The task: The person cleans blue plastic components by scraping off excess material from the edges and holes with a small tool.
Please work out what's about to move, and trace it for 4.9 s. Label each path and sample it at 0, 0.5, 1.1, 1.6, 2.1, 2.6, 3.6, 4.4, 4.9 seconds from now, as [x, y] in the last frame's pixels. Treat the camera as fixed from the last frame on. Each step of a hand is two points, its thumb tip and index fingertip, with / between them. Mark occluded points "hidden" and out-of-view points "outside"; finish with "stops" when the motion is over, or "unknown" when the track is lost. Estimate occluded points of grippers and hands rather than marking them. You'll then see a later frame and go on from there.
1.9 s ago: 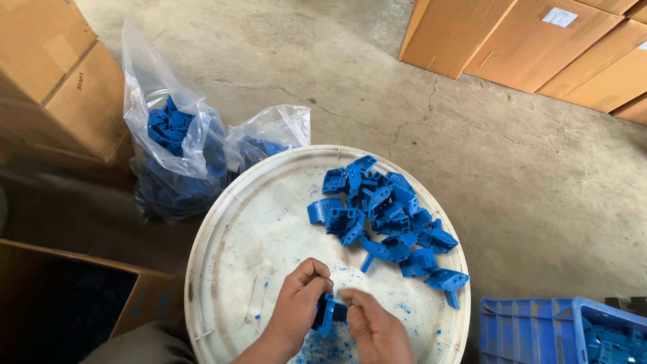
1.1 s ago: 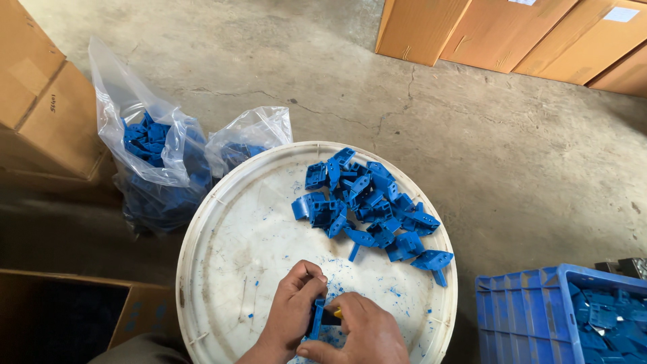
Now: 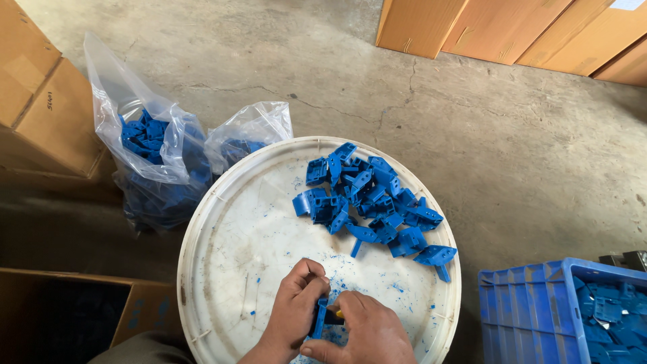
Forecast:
blue plastic component: [319, 318] [322, 318] [323, 318] [324, 318] [323, 314] [324, 316] [323, 304] [328, 303] [329, 306]
yellow utility knife: [339, 314] [337, 324] [340, 320] [342, 319] [337, 333] [339, 327] [350, 312] [350, 300] [348, 307]
left hand: [323, 283]/[325, 280] [327, 280]/[326, 280] [325, 279]/[324, 282] [325, 281]/[324, 284] [321, 279]/[320, 280] [321, 278]/[320, 281] [314, 271]/[317, 275] [319, 270]/[330, 295] [325, 273]/[326, 303]
right hand: [306, 353]/[333, 308] [306, 345]/[338, 321] [305, 343]/[337, 318] [306, 344]/[343, 319] [307, 336]/[342, 335] [306, 338]/[343, 327] [324, 317]/[341, 318] [317, 323]/[348, 299] [316, 325]/[345, 304]

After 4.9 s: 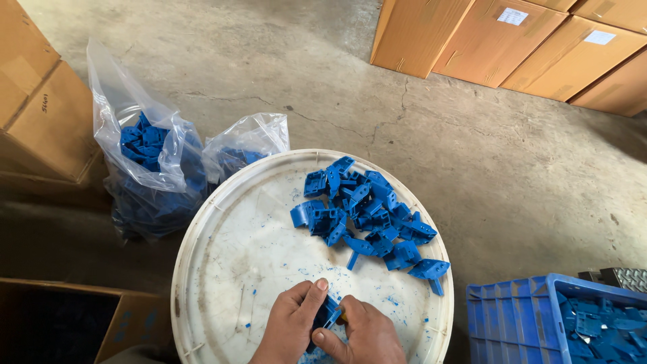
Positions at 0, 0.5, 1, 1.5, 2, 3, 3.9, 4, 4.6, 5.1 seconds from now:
blue plastic component: [326, 315] [328, 309] [329, 307] [313, 299] [321, 295] [322, 295] [318, 313] stops
yellow utility knife: [344, 316] [344, 315] [341, 322] [348, 310] [344, 312] [340, 313] [334, 321] [333, 322] [332, 322] [338, 318]
left hand: [322, 282]/[322, 313] [322, 280]/[319, 306] [325, 281]/[319, 308] [308, 275]/[312, 289] [322, 298]/[316, 294] [328, 301]/[321, 302] [315, 272]/[309, 301] [315, 272]/[310, 302] [316, 272]/[311, 300] [321, 278]/[324, 292]
right hand: [313, 335]/[340, 314] [314, 328]/[340, 311] [323, 320]/[332, 328] [320, 326]/[342, 302] [314, 321]/[345, 318] [326, 320]/[342, 325] [337, 320]/[336, 316] [335, 322]/[335, 317] [331, 325]/[334, 317] [349, 301]/[344, 291]

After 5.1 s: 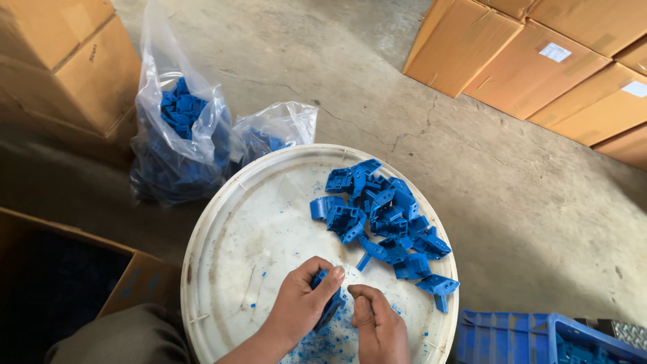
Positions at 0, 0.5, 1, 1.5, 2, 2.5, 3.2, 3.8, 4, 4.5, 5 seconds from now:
yellow utility knife: [346, 314] [352, 311] [351, 312] [345, 317] [340, 328] [343, 328] [342, 332] [353, 316] [350, 316] [345, 324] [347, 317]
left hand: [339, 271]/[338, 285] [341, 272]/[332, 294] [342, 274]/[332, 296] [344, 274]/[330, 297] [341, 271]/[329, 296] [340, 269]/[330, 294] [340, 269]/[330, 295] [314, 256]/[318, 278] [314, 257]/[322, 274] [314, 256]/[324, 278] [329, 263]/[322, 289]
right hand: [359, 300]/[354, 289] [314, 339]/[346, 306] [315, 336]/[345, 310] [309, 342]/[345, 323] [309, 337]/[342, 333] [310, 336]/[348, 334] [311, 338]/[347, 335] [321, 314]/[346, 323] [325, 309]/[346, 329] [325, 313]/[347, 338] [317, 327]/[342, 312]

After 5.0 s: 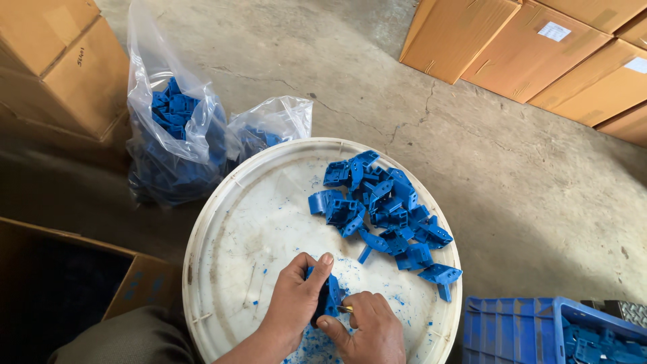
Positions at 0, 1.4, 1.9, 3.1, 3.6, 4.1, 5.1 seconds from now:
yellow utility knife: [348, 309] [347, 310] [341, 323] [352, 316] [355, 321] [354, 311] [346, 330]
left hand: [328, 257]/[321, 283] [329, 256]/[319, 283] [333, 259]/[320, 282] [338, 264]/[331, 283] [335, 257]/[322, 277] [317, 252]/[312, 283] [312, 257]/[314, 282]
right hand: [318, 321]/[343, 305] [319, 319]/[348, 312] [320, 324]/[345, 337] [343, 314]/[349, 319] [326, 327]/[344, 286] [322, 325]/[347, 298] [318, 327]/[348, 334]

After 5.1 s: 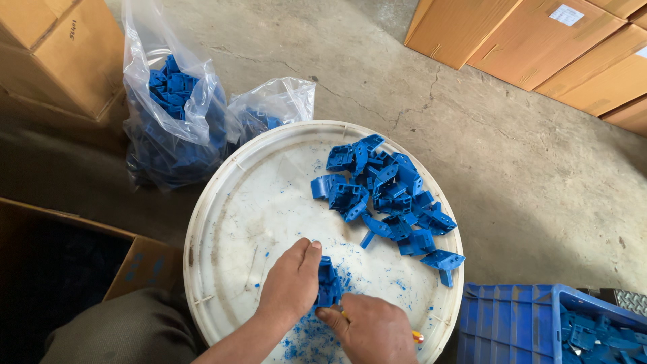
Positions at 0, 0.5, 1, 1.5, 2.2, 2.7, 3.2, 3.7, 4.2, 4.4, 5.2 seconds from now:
blue plastic component: [328, 284] [335, 290] [343, 281] [317, 257] [327, 271] [330, 275] [329, 275] [329, 267] [321, 266] stops
yellow utility knife: [347, 316] [358, 302] [335, 303] [318, 304] [323, 301] [319, 306] [331, 297] [338, 289] [339, 288] [329, 293] [334, 287]
left hand: [314, 244]/[315, 268] [331, 255]/[322, 271] [336, 259]/[333, 275] [312, 228]/[316, 235] [323, 246]/[320, 250] [327, 250]/[321, 254] [326, 250]/[325, 245] [327, 246]/[325, 225] [322, 242]/[318, 247] stops
right hand: [319, 312]/[348, 320] [337, 305]/[349, 307] [338, 297]/[344, 277] [320, 316]/[319, 299] [327, 313]/[315, 303] [323, 322]/[317, 307] [336, 313]/[333, 295] [342, 309]/[337, 289] [343, 304]/[340, 288] [334, 308]/[327, 303] [339, 305]/[335, 289]

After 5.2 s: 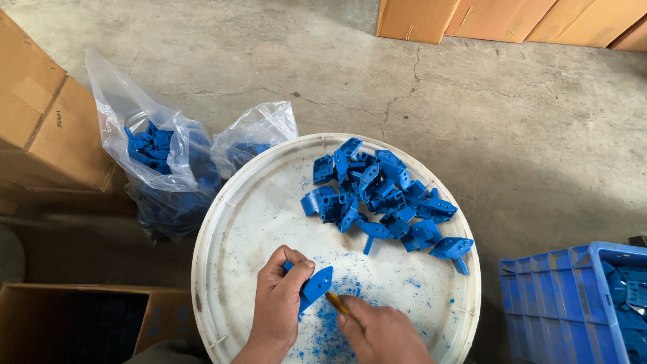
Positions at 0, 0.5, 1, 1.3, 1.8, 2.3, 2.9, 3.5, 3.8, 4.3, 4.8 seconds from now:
blue plastic component: [313, 287] [315, 286] [314, 286] [315, 285] [335, 294] [339, 295] [313, 294] [324, 301] stops
yellow utility knife: [337, 303] [334, 300] [330, 309] [335, 310] [360, 282] [373, 330] [349, 303] [348, 313] [347, 310] [346, 311] [348, 299]
left hand: [308, 264]/[304, 273] [308, 262]/[302, 275] [307, 262]/[301, 276] [309, 261]/[303, 274] [311, 262]/[339, 273] [358, 327]/[342, 261] [340, 332]/[334, 280] [334, 339]/[341, 294] [340, 335]/[340, 298] [343, 330]/[340, 297] [353, 315]/[339, 282]
right hand: [344, 322]/[340, 304] [342, 324]/[337, 291] [335, 330]/[333, 295] [342, 328]/[341, 301] [353, 295]/[346, 302] [357, 295]/[353, 315] [361, 315]/[354, 295] [354, 321]/[355, 304] [354, 316]/[358, 296] [355, 320]/[356, 301] [365, 317]/[360, 289]

